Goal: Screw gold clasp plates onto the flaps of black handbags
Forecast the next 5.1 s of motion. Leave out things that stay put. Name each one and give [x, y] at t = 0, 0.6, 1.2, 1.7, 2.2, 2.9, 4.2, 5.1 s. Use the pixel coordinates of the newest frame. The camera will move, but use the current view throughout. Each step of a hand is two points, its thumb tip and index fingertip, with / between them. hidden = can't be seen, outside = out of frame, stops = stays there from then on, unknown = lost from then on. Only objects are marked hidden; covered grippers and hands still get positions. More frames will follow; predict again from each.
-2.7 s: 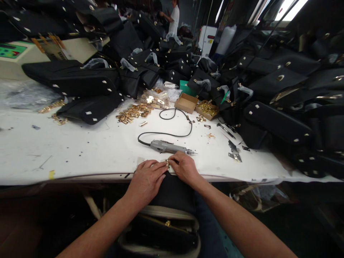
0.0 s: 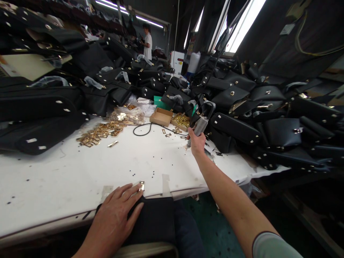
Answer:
gray corded electric screwdriver: [198, 129] [198, 129] [198, 129] [181, 151] [165, 163] [165, 163] [165, 162] [159, 154]
black handbag with beige lining: [148, 233] [147, 235] [148, 234] outside outside outside stops
right hand: [190, 128]/[192, 132] [189, 128]/[192, 132] [188, 128]/[191, 132] [171, 147]/[173, 153] [153, 160]/[157, 166] [153, 159]/[156, 167] [150, 162]/[154, 169] [140, 158]/[143, 164]

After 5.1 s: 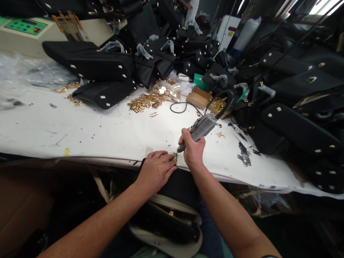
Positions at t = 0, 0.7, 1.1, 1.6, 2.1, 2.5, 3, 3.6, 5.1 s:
gray corded electric screwdriver: [199, 131] [188, 130] [198, 129] [206, 140] [205, 140] [206, 140] [207, 141] [209, 138] [186, 133]
left hand: [175, 167]/[178, 163] [175, 167]/[177, 163] [176, 167]/[178, 162] [177, 168]/[178, 163] [177, 168]/[179, 163] [177, 167]/[178, 163] [176, 166]/[178, 161] [173, 167]/[175, 154] [173, 168]/[174, 162]
right hand: [184, 129]/[184, 135] [173, 134]/[176, 141] [183, 130]/[183, 138] [193, 139]/[191, 148] [192, 140]/[190, 149] [192, 139]/[190, 150] [194, 139]/[192, 150] [197, 135]/[195, 146] [174, 139]/[176, 146]

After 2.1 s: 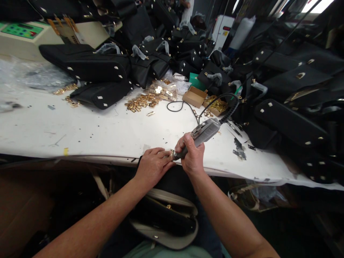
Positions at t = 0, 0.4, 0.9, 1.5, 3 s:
gray corded electric screwdriver: [200, 135] [200, 136] [202, 137] [203, 134] [182, 130]
left hand: [173, 163]/[175, 159] [173, 163]/[175, 159] [173, 162]/[174, 157] [170, 163]/[171, 150] [170, 163]/[171, 158]
right hand: [185, 134]/[184, 143] [185, 134]/[184, 144] [187, 133]/[186, 145] [190, 130]/[189, 141] [168, 135]/[171, 142]

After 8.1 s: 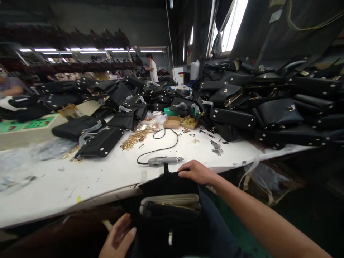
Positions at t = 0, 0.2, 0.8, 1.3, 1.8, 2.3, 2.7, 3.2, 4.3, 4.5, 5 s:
gray corded electric screwdriver: [164, 161] [164, 161] [168, 158] [187, 153] stops
black handbag with beige lining: [169, 214] [164, 212] [163, 215] [162, 214] [161, 215] [160, 201] [164, 192] [160, 197] [167, 210] stops
gold clasp plate: [141, 145] [141, 145] [141, 145] [141, 145] [141, 145] [141, 145] [141, 145] [141, 145] [164, 169] [164, 169] [163, 171]
left hand: [134, 223]/[129, 211] [144, 199]/[140, 185] [162, 177]/[158, 187] [160, 178]/[163, 179] [159, 180]/[162, 180] [157, 178]/[158, 183] [156, 179]/[157, 184] [157, 175]/[158, 184] [162, 170]/[165, 170] stops
right hand: [179, 174]/[178, 177] [173, 179]/[173, 181] [174, 161]/[173, 157] [159, 175]/[155, 170] [157, 177]/[159, 176] [190, 169]/[192, 172] [145, 149]/[142, 146] [142, 145]/[142, 147] [161, 164]/[162, 168] [162, 165]/[162, 167] [161, 168]/[160, 169]

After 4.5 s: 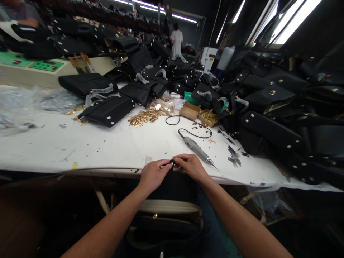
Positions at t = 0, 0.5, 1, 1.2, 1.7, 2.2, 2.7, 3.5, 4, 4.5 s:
left hand: [171, 164]/[173, 162] [169, 164]/[172, 162] [169, 162]/[171, 164] [169, 161]/[171, 164] [165, 171]/[169, 168] [166, 169]/[170, 167] [168, 171]/[172, 168] [169, 172]/[172, 170] stops

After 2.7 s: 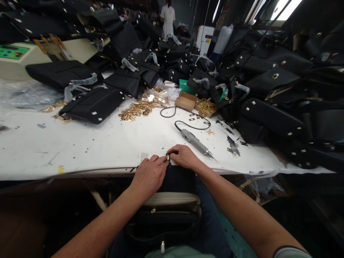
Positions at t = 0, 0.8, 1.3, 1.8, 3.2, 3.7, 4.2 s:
black handbag with beige lining: [164, 208] [165, 208] [164, 207] [164, 209] [165, 206] [165, 207] [170, 192]

